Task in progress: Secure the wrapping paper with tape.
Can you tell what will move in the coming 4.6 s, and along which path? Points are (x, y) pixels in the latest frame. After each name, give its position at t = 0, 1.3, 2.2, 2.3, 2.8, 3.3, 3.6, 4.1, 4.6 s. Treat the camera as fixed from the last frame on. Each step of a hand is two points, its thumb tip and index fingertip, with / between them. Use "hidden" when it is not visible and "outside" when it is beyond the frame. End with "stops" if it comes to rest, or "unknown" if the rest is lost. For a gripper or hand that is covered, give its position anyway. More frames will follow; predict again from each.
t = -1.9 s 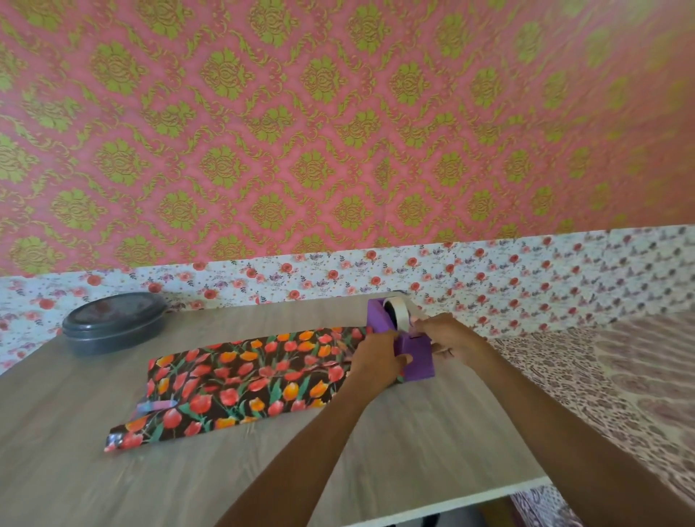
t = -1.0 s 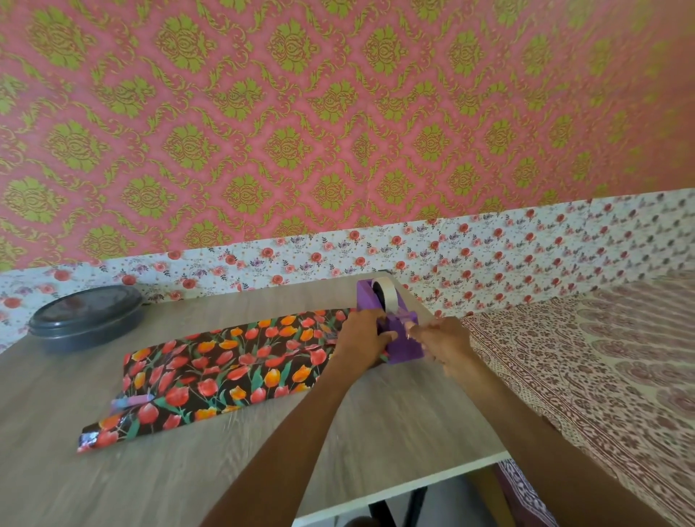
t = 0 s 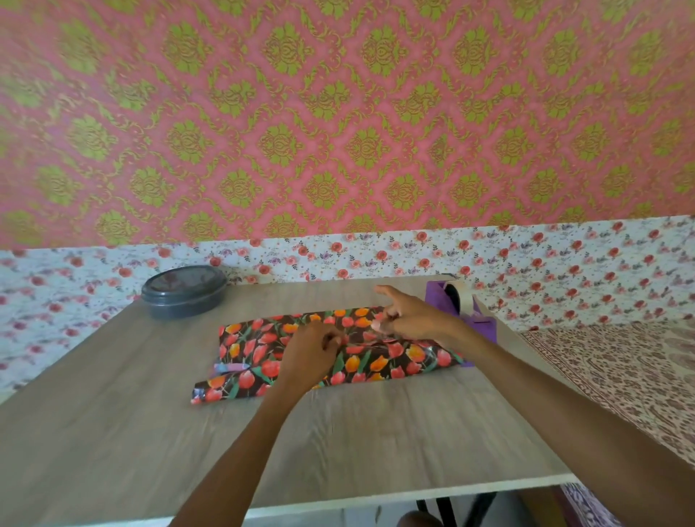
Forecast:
strip of clear tape: (376, 305) (418, 326) hidden hidden hidden hidden hidden hidden hidden
left hand: (335, 336)/(343, 338) (339, 344)/(354, 343) (340, 345)/(355, 343) (340, 344)/(355, 342) (376, 353)/(381, 344) (378, 356)/(371, 350) (377, 358)/(369, 354) (446, 338)/(445, 332) (471, 333)/(462, 328)
right hand: (374, 327)/(374, 287) (412, 330)/(420, 310) (420, 370)/(397, 355) (417, 368)/(396, 352) (400, 365)/(390, 355) (399, 366)/(381, 343) (401, 363)/(395, 352) (508, 312)/(503, 324) (472, 310)/(484, 313)

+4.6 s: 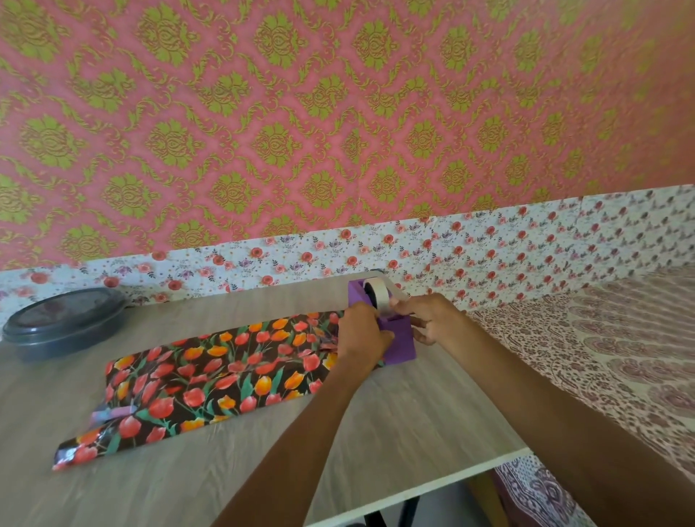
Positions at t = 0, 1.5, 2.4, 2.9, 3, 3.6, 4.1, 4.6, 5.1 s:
strip of clear tape: hidden (210, 312) (173, 358) (177, 371) (176, 372) hidden hidden hidden hidden
left hand: (387, 332)/(377, 328) (168, 389)/(184, 379) (144, 413)/(135, 396) (145, 411)/(137, 393) (142, 412)/(135, 394) (154, 414)/(163, 388) (141, 428)/(162, 400) (221, 412)/(236, 384) (224, 389)/(225, 356)
right hand: (387, 308)/(398, 310) (204, 338)/(210, 280) (148, 382)/(181, 340) (179, 389)/(197, 354) (177, 386)/(205, 354) (192, 381)/(199, 352) (226, 396)/(215, 372) (314, 406)/(295, 372) (303, 406)/(289, 380)

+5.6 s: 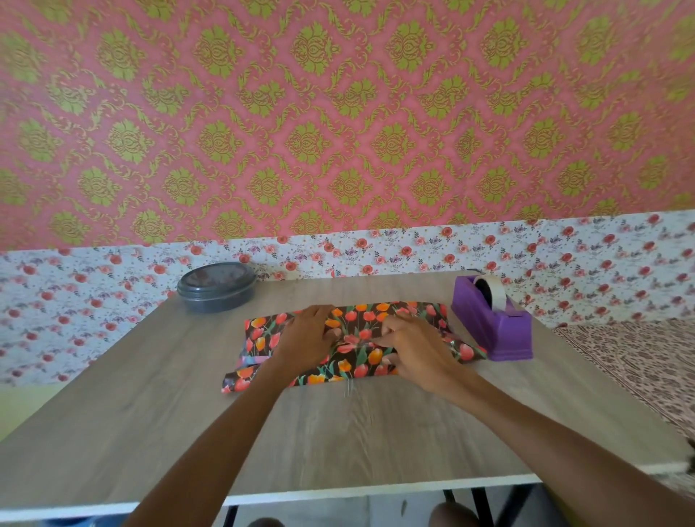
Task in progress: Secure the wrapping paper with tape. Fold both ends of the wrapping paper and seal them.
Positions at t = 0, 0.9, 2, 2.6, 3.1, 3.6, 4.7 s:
package in tulip-print wrapping paper: (350, 343) (364, 354) (381, 218) (392, 233) (382, 250) (397, 288) (400, 268)
left hand: (336, 328)/(333, 307) (361, 289)/(353, 303) (355, 227)/(378, 180) (374, 269)/(329, 218) (388, 278)/(370, 269) (382, 292)/(380, 291) (380, 264)/(375, 283)
right hand: (385, 361)/(375, 343) (410, 297)/(409, 298) (370, 276)/(403, 249) (373, 288)/(411, 268) (390, 296)/(400, 272) (422, 294)/(426, 308) (425, 266)/(439, 295)

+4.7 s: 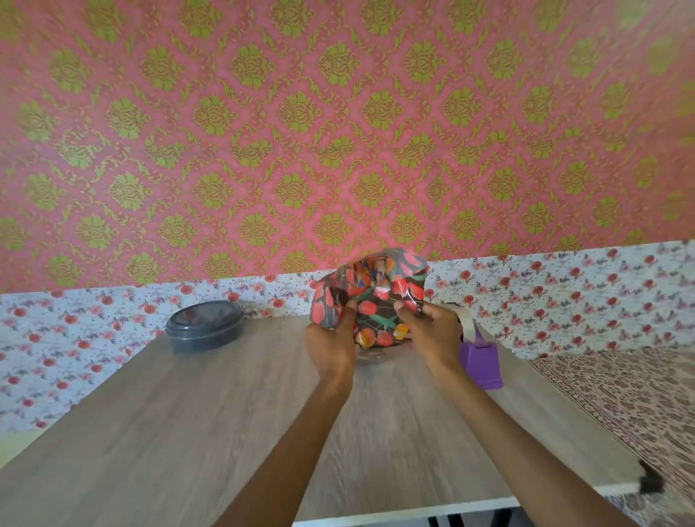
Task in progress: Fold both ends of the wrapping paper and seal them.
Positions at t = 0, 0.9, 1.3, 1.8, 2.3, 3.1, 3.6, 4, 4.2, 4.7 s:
strip of clear tape: hidden hidden hidden hidden (480, 343) (418, 291) (397, 281) hidden hidden hidden
left hand: (352, 301)/(349, 318) (357, 291)/(352, 315) (359, 293)/(348, 309) (361, 296)/(347, 306) (357, 297)/(345, 311) (364, 289)/(360, 315) (362, 288)/(358, 315) (367, 288)/(360, 318) (368, 288)/(357, 315) (362, 286)/(353, 313)
right hand: (393, 302)/(408, 328) (494, 323)/(496, 341) (475, 346)/(476, 346) (477, 345)/(480, 343) (482, 353)/(485, 359) (408, 319)/(423, 266) (390, 278)/(409, 278) (389, 283)/(397, 280) (383, 275)/(393, 276) (377, 271)/(400, 285)

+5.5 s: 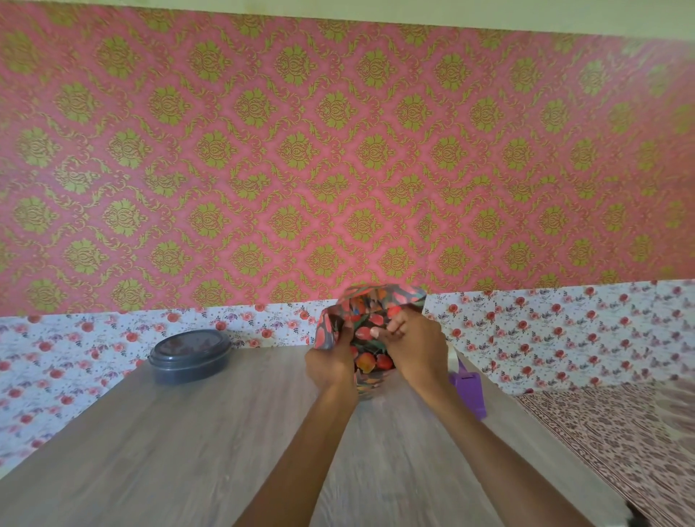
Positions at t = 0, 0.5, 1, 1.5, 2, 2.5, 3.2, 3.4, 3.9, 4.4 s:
package in tulip-print wrapping paper: (367, 337) (374, 339) (364, 335) (361, 332) (359, 342) (357, 341) (361, 340) (361, 344) (368, 397) (373, 402)
left hand: (349, 320)/(342, 342) (357, 323)/(348, 346) (343, 317)/(336, 340) (339, 322)/(331, 331) (314, 305)/(311, 300) (299, 320)/(310, 308) (341, 280)/(335, 299) (343, 294)/(335, 316) (343, 374)/(345, 380) (353, 376)/(349, 391)
right hand: (370, 330)/(391, 333) (377, 308)/(408, 326) (384, 311)/(391, 334) (380, 318)/(379, 329) (394, 308)/(394, 299) (395, 320)/(390, 311) (410, 331)/(399, 320) (415, 347)/(401, 336) (430, 423)/(410, 421) (414, 398)/(404, 387)

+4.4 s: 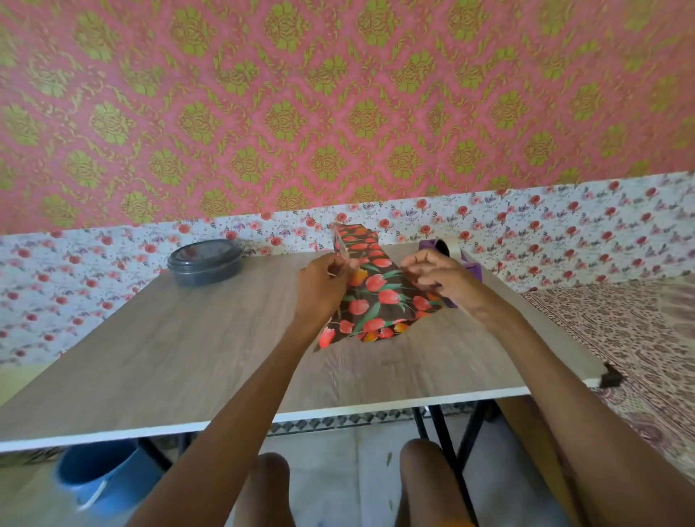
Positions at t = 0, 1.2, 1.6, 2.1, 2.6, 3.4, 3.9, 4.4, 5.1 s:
left hand: (351, 262)/(349, 276) (366, 298)/(358, 286) (357, 304)/(348, 291) (349, 305)/(342, 291) (349, 307)/(342, 294) (355, 304)/(347, 292) (355, 305)/(348, 292) (357, 295)/(349, 292) (361, 308)/(351, 295)
right hand: (411, 280)/(401, 270) (407, 298)/(412, 278) (410, 299)/(410, 278) (424, 322)/(416, 292) (424, 305)/(428, 299) (432, 314)/(429, 306) (427, 290)/(425, 292) (415, 298)/(416, 288) (421, 298)/(415, 294)

